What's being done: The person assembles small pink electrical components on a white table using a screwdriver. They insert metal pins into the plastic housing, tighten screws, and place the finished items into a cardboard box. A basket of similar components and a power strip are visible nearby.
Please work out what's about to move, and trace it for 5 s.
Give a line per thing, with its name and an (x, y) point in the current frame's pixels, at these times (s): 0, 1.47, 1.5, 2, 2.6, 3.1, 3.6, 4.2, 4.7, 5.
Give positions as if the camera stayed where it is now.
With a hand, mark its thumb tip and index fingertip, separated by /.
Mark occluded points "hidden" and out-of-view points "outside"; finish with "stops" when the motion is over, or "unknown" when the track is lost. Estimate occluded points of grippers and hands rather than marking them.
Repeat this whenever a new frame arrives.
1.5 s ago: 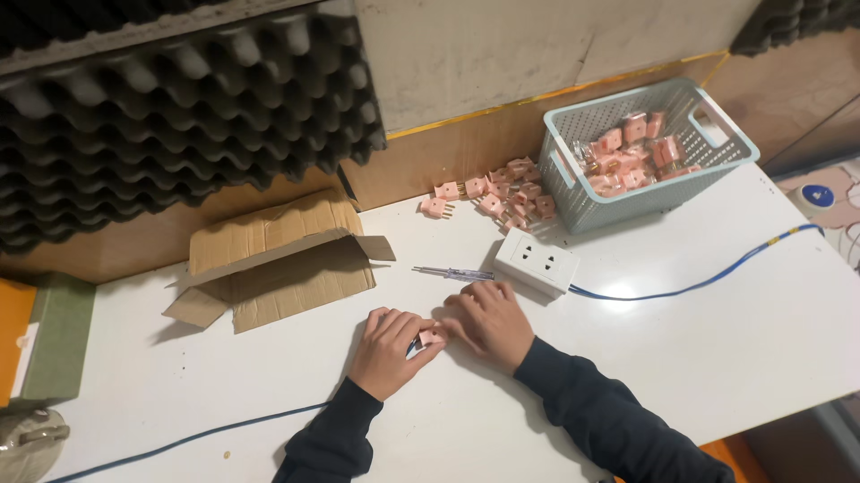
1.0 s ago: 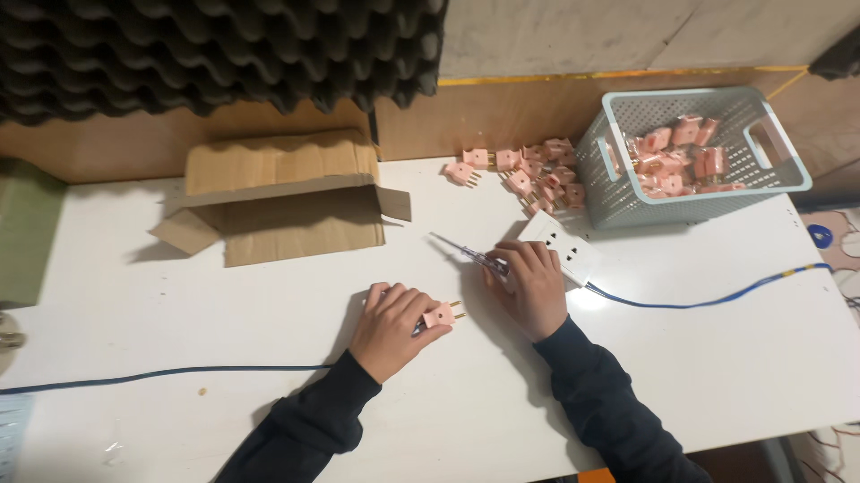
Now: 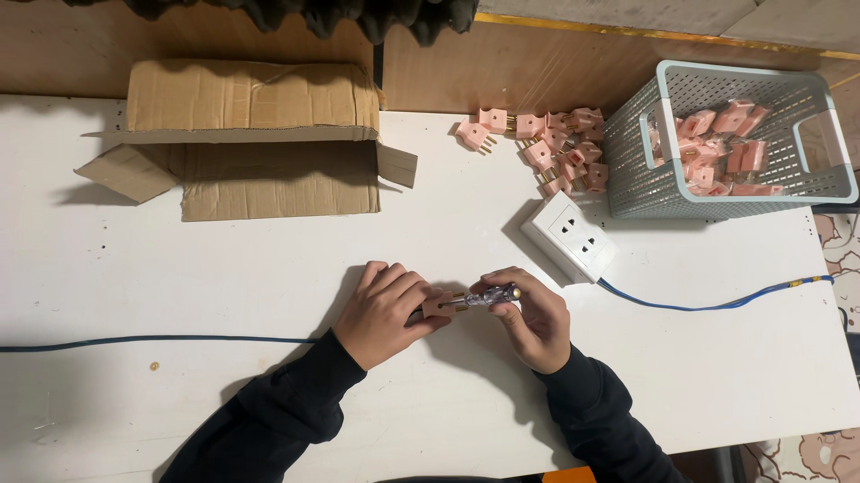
clear-handled tester screwdriver: (478, 298) (468, 299) (469, 298) (458, 303) (463, 303) (462, 305) (465, 306) (469, 303) stops
right hand: (491, 304)/(487, 280) (474, 302)/(475, 278) (474, 300)/(474, 278) (465, 306)/(454, 294) (478, 316)/(467, 293) (469, 322)/(463, 297) (462, 325)/(467, 296) (484, 313)/(471, 291) (485, 309)/(479, 280) (478, 312)/(476, 279)

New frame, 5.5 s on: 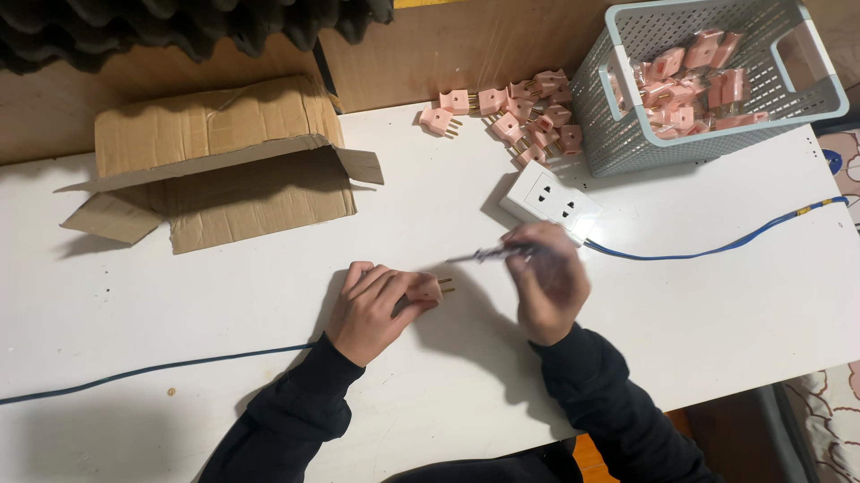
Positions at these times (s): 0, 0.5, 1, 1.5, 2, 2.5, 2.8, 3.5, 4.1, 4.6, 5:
clear-handled tester screwdriver: (489, 254) (471, 244) (456, 285) (436, 299) (433, 253) (483, 222) (479, 226) (479, 233) (493, 234) (512, 303) (518, 286)
pink plug body on blue cable: (425, 290) (419, 281) (352, 238) (353, 236) (351, 236) (437, 304) (437, 312) (437, 312) (437, 312) (437, 312) (423, 311)
pink plug cover: (425, 288) (419, 280) (352, 237) (353, 235) (351, 234) (437, 303) (437, 310) (437, 310) (437, 310) (437, 310) (450, 293)
small dark screw: hidden (412, 303) (412, 303) (412, 303) (387, 251) hidden hidden hidden hidden (392, 257) (392, 257)
left hand: (429, 299)/(421, 282) (405, 285)/(415, 288) (348, 250)/(340, 240) (347, 250)/(337, 239) (345, 250)/(335, 241) (433, 318)/(429, 311) (397, 307)/(390, 296) (418, 301)/(415, 264) (395, 288)/(395, 259) (426, 334)/(410, 289) (417, 321)/(411, 308)
right hand: (511, 254)/(522, 230) (491, 251)/(487, 231) (481, 272)/(477, 267) (459, 297)/(455, 285) (458, 255)/(454, 241) (505, 235)/(498, 219) (503, 238)/(498, 223) (505, 243)/(498, 227) (503, 251)/(504, 233) (484, 291)/(472, 277) (420, 319)/(439, 305)

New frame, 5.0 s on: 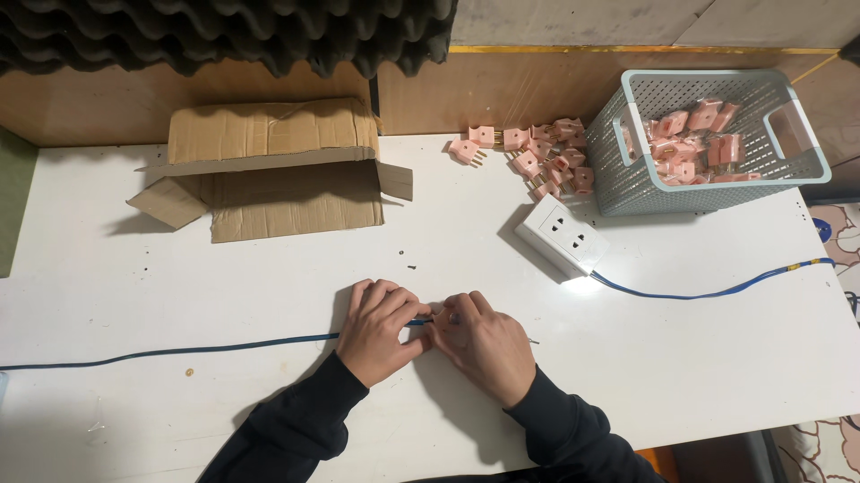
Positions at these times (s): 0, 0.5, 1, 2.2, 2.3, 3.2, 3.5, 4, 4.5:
clear-handled tester screwdriver: (531, 299) (540, 279) (549, 259) (493, 299) (491, 300) (485, 307) hidden hidden hidden
pink plug body on blue cable: (435, 319) (442, 320) (442, 319) (446, 317) (446, 318) (453, 315) stops
pink plug cover: (463, 304) (481, 285) (478, 262) stops
left hand: (430, 327)/(425, 314) (437, 331)/(428, 314) (464, 341)/(453, 300) (454, 322)/(446, 306) stops
right hand: (433, 326)/(451, 314) (486, 278)/(486, 274) (544, 242)/(532, 222) (497, 309)/(499, 287) (495, 310)/(496, 289) (488, 321)/(470, 298) (481, 323)/(466, 305) (474, 324)/(467, 311) (480, 321)/(466, 303)

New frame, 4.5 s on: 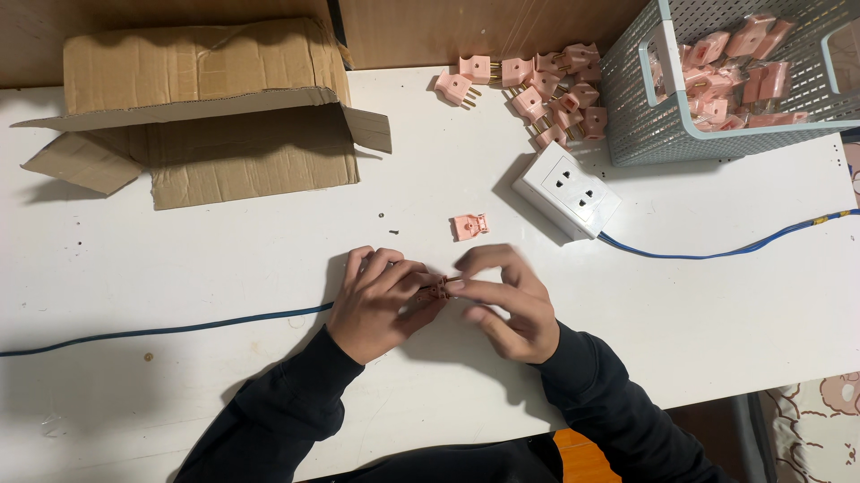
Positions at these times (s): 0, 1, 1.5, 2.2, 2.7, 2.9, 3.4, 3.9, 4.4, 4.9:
clear-handled tester screwdriver: hidden (460, 290) (464, 290) (468, 289) (466, 292) (466, 289) (511, 251) (501, 261) (479, 270) (470, 278)
left hand: (446, 298)/(437, 282) (445, 300)/(435, 283) (445, 299)/(439, 282) (443, 301)/(436, 284) (446, 302)/(437, 282) (446, 301)/(437, 282) (411, 271)/(402, 247) (376, 239)/(356, 216) (451, 310)/(434, 274) (448, 302)/(432, 281)
right hand: (469, 308)/(452, 287) (471, 305)/(462, 273) (465, 305)/(459, 272) (473, 302)/(467, 266) (470, 303)/(464, 273) (475, 297)/(464, 269) (534, 254)/(547, 222) (504, 263)/(520, 233) (483, 275)/(491, 250) (480, 282)/(483, 262)

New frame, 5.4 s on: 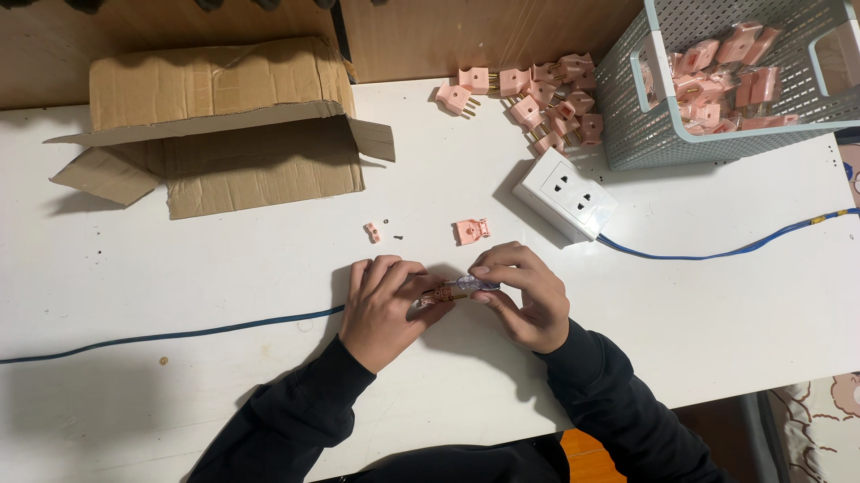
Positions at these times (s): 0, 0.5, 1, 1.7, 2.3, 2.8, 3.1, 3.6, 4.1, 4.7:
right hand: (478, 291)/(477, 272) (484, 284)/(464, 277) (473, 307)/(471, 286) (478, 299)/(466, 278) (479, 293)/(463, 274) (479, 290)/(467, 272) (472, 295)/(465, 273) (472, 297)/(462, 275) (475, 294)/(459, 269) (475, 292)/(477, 266)

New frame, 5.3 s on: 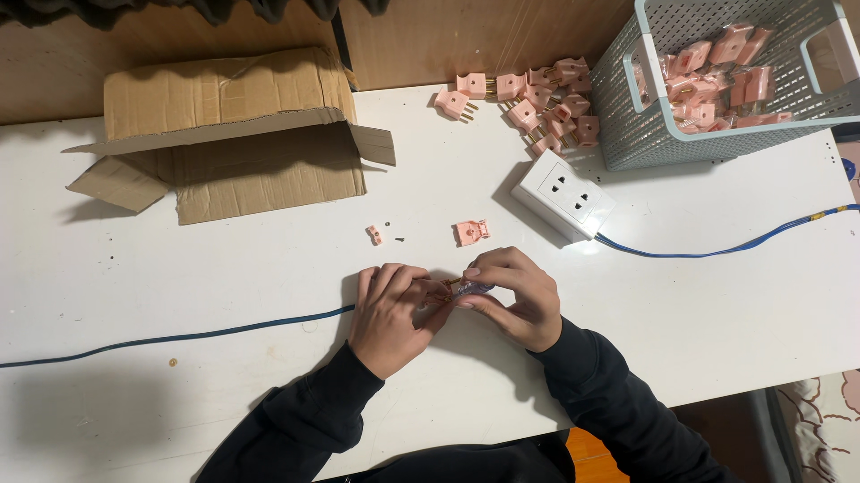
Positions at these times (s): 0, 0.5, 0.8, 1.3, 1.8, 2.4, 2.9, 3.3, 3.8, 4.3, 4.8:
right hand: (465, 299)/(468, 274) (463, 299)/(468, 274) (458, 305)/(463, 282) (463, 306)/(460, 284) (465, 307)/(459, 286) (476, 296)/(462, 283) (483, 300)/(466, 281) (479, 300)/(466, 279) (486, 293)/(469, 267) (489, 292)/(472, 266) (483, 301)/(468, 275)

